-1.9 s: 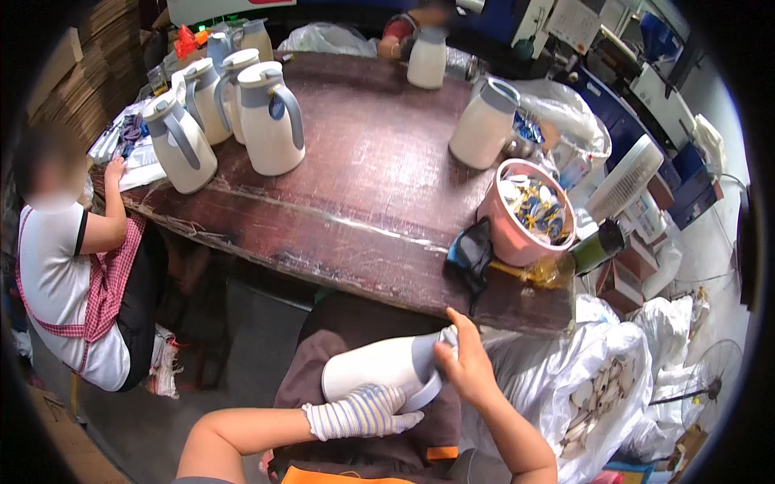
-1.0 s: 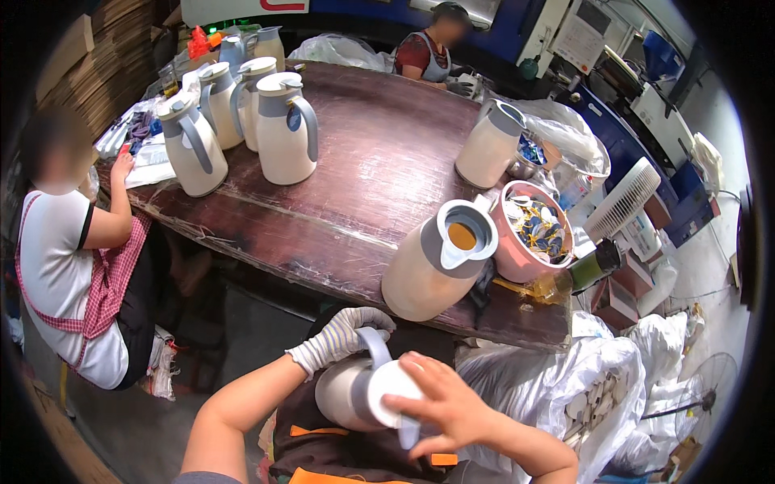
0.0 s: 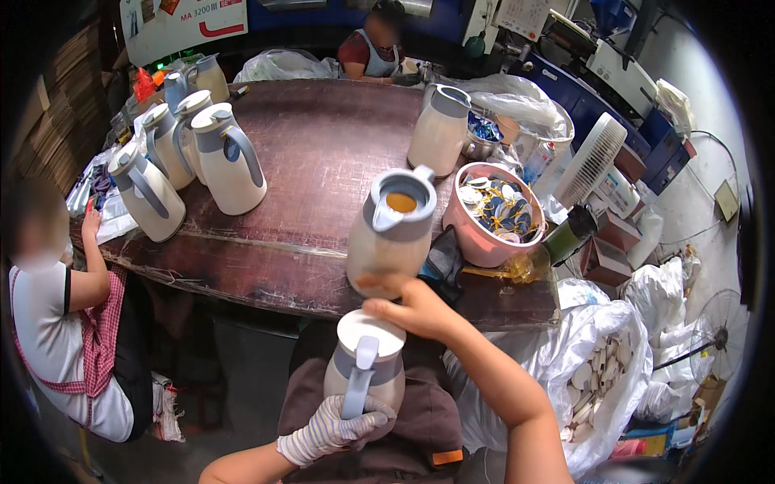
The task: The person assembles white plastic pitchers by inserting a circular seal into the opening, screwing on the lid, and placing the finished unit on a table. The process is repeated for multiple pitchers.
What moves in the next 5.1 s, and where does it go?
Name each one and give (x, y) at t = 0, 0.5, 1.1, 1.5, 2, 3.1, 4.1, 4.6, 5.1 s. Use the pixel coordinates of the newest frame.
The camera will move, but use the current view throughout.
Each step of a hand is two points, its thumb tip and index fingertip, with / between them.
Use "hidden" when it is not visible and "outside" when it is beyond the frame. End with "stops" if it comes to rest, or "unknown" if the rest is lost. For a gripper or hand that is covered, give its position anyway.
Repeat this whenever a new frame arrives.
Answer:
white pitcher with grey handle: (364, 378) (368, 353) (368, 352) (370, 357) (376, 355) (372, 359) (228, 256) (187, 180) (185, 185)
white pitcher with grey handle: (391, 232) (391, 232) (391, 232) (391, 232) (391, 232) (391, 232) (391, 232) (399, 200) (371, 355)
white pitcher lid with grey lever: (371, 333) (372, 295) (367, 296) (373, 303) (377, 304) (385, 309) (189, 196) (163, 143) (160, 148)
round blue tag with gold string: hidden hidden (464, 279) (367, 368) (366, 358) (399, 342) (150, 261) (172, 185) (161, 194)
left hand: (384, 418)/(390, 417) (397, 373)/(403, 369) (370, 355)/(388, 359) (364, 361)/(367, 350) (366, 365)/(368, 358) (385, 374)/(385, 363) (173, 271)/(159, 253) (175, 212)/(150, 203) (348, 313)/(349, 296)
right hand: (368, 307)/(362, 282) (486, 185)/(483, 174) (477, 276)/(474, 264) (380, 374)/(378, 364) (382, 385)/(379, 379) (391, 369)/(398, 359) (414, 346)/(412, 332) (409, 176)/(418, 152) (528, 328)/(531, 310)

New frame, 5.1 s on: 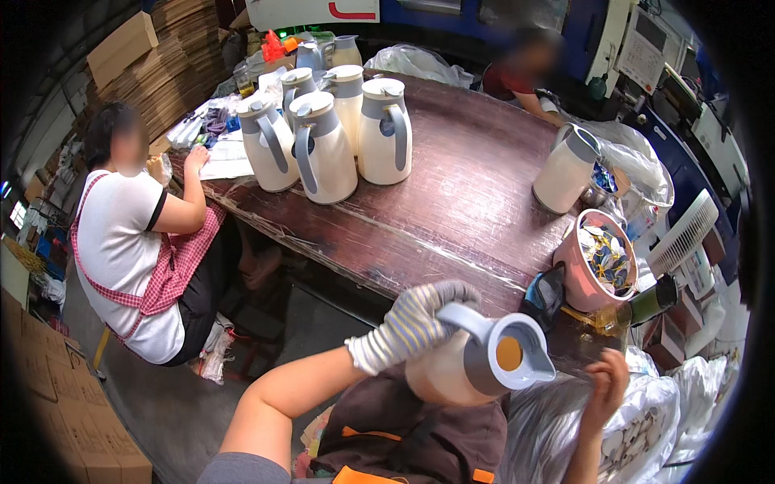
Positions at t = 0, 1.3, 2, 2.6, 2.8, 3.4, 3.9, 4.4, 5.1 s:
white pitcher with grey handle: (472, 359) (452, 403) (447, 388) (443, 385) (441, 383) (428, 411) (449, 397) (450, 393) (423, 402)
white pitcher lid with grey lever: hidden (589, 402) (512, 371) (510, 372) (494, 380) (470, 417) (516, 385) (511, 381) (468, 404)
left hand: (470, 315)/(476, 300) (457, 398)/(469, 374) (376, 159)/(372, 125) (420, 220)/(417, 201) (429, 382)/(450, 347) (461, 363)/(472, 344) (474, 406)/(486, 389) (473, 414)/(482, 391) (457, 360)/(459, 352)
right hand: (600, 373)/(607, 358) (576, 406)/(581, 393) (521, 359)/(520, 343) (512, 357)/(520, 336) (510, 354)/(512, 339) (450, 450)/(444, 403) (494, 391)/(513, 349) (492, 385)/(509, 351) (461, 424)/(461, 396)

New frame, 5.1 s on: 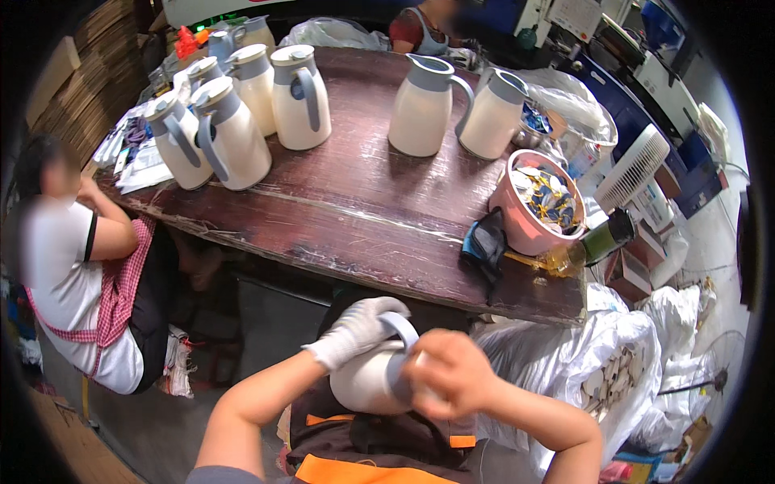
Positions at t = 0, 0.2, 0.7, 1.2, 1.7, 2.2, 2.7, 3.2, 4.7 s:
white pitcher with grey handle: (378, 376) (418, 356) (417, 370) (448, 341) (451, 298) (432, 317) (431, 335) (447, 331) (268, 172)
white pitcher lid with grey lever: (420, 373) (468, 327) (478, 351) (481, 295) (483, 232) (457, 257) (460, 280) (478, 279) (253, 123)
round blue tag with gold string: hidden hidden hidden hidden hidden (533, 261) (405, 314) (431, 332) (235, 169)
left hand: (404, 325)/(405, 317) (430, 377)/(424, 355) (393, 376)/(403, 360) (450, 374)/(452, 359) (441, 343)/(444, 340) (423, 314)/(437, 331) (405, 313)/(404, 309) (423, 337)/(407, 308) (245, 173)/(230, 155)
right hand: (419, 395)/(410, 365) (453, 324)/(459, 309) (427, 378)/(425, 331) (448, 309)/(443, 282) (519, 167)/(521, 171) (526, 263)/(525, 260) (442, 348)/(438, 351) (431, 342)/(425, 326) (432, 346)/(434, 344)

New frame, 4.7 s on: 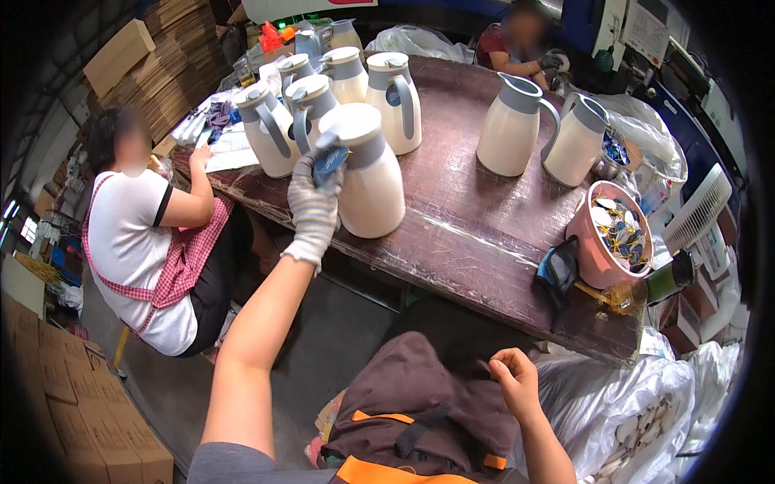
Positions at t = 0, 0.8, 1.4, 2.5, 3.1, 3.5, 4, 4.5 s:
white pitcher with grey handle: (363, 172) (355, 136) stops
white pitcher with grey handle: (509, 126) (509, 126) (500, 180) (481, 374) (475, 386) (457, 388) (440, 408) (458, 383)
white pitcher lid with grey lever: (350, 122) (341, 95) (344, 87) stops
white pitcher lid with grey lever: hidden hidden hidden hidden (525, 377) (515, 387) (456, 427) (515, 375)
left hand: (339, 169)/(325, 150) (384, 220)/(363, 189) (428, 241)/(411, 206) (482, 372)/(472, 341) (463, 390)/(475, 371) (455, 379)/(478, 358) (503, 376)/(512, 366) (468, 368)/(473, 348)
right hand: (492, 364)/(494, 363) (555, 180)/(565, 164) (447, 204)/(461, 205) (556, 414)/(577, 408) (502, 410)/(531, 366) (491, 407)/(507, 362) (449, 463)/(428, 445) (494, 402)/(505, 350)

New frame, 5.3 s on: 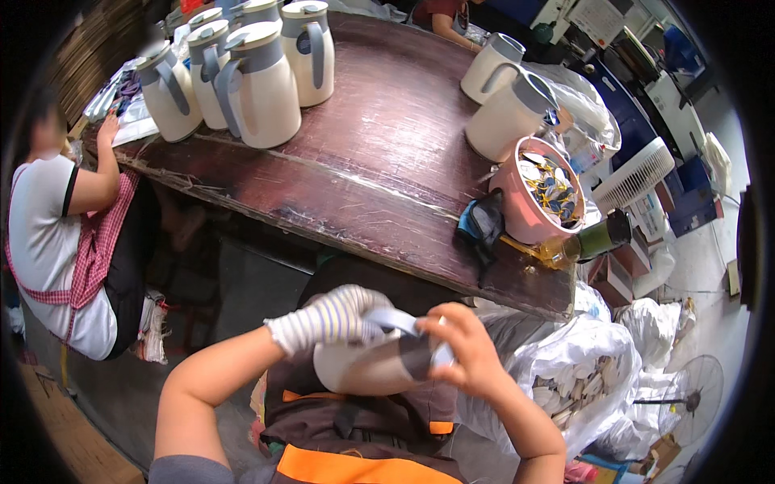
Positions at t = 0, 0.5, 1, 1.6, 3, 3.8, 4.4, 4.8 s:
white pitcher with grey handle: (378, 358) (420, 298) (422, 274) (411, 300) (406, 312) (312, 238) (271, 119) (275, 107)
white pitcher lid with grey lever: (442, 351) (463, 232) (462, 201) (449, 236) (449, 253) (308, 160) (258, 69) (263, 57)
round blue tag with gold string: hidden hidden (538, 154) (563, 219) (483, 277) (262, 195) hidden hidden
left hand: (384, 343)/(393, 330) (421, 324)/(428, 319) (422, 303)/(430, 307) (391, 275)/(414, 300) (402, 296)/(404, 291) (264, 223)/(252, 203) (233, 178)/(213, 167) (295, 186)/(296, 165)
right hand: (424, 375)/(424, 322) (539, 200)/(541, 193) (547, 155)/(550, 156) (559, 228)/(563, 223) (475, 277)/(480, 278) (438, 322)/(439, 314) (474, 250)/(484, 229) (511, 95)/(527, 73)

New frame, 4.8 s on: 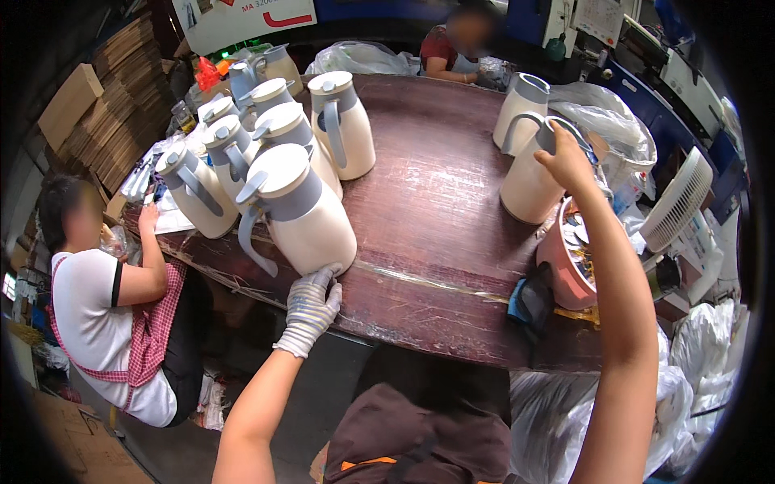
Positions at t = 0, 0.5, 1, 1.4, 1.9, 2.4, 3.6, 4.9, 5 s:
white pitcher with grey handle: (541, 172) (493, 252) (447, 420) (457, 429) (461, 435) (427, 441) (434, 444) (459, 402) (459, 402)
white pitcher lid with grey lever: hidden hidden hidden (612, 429) (513, 429) (465, 465) (463, 464) (485, 347) (487, 348)
round blue tag with gold string: hidden hidden hidden hidden hidden hidden hidden (545, 325) (487, 387)
left hand: (339, 288)/(337, 267) (390, 306)/(363, 254) (437, 407)/(452, 390) (448, 427)/(458, 405) (457, 445)/(471, 419) (465, 398)/(471, 388) (455, 392)/(462, 387) (443, 376)/(463, 390) (459, 385)/(462, 382)
right hand: (541, 153)/(553, 120) (526, 272)/(531, 253) (607, 410)/(615, 411) (619, 435)/(611, 426) (500, 443)/(520, 401) (452, 483)/(448, 459) outside (551, 327)/(549, 328) (493, 393)/(494, 387)

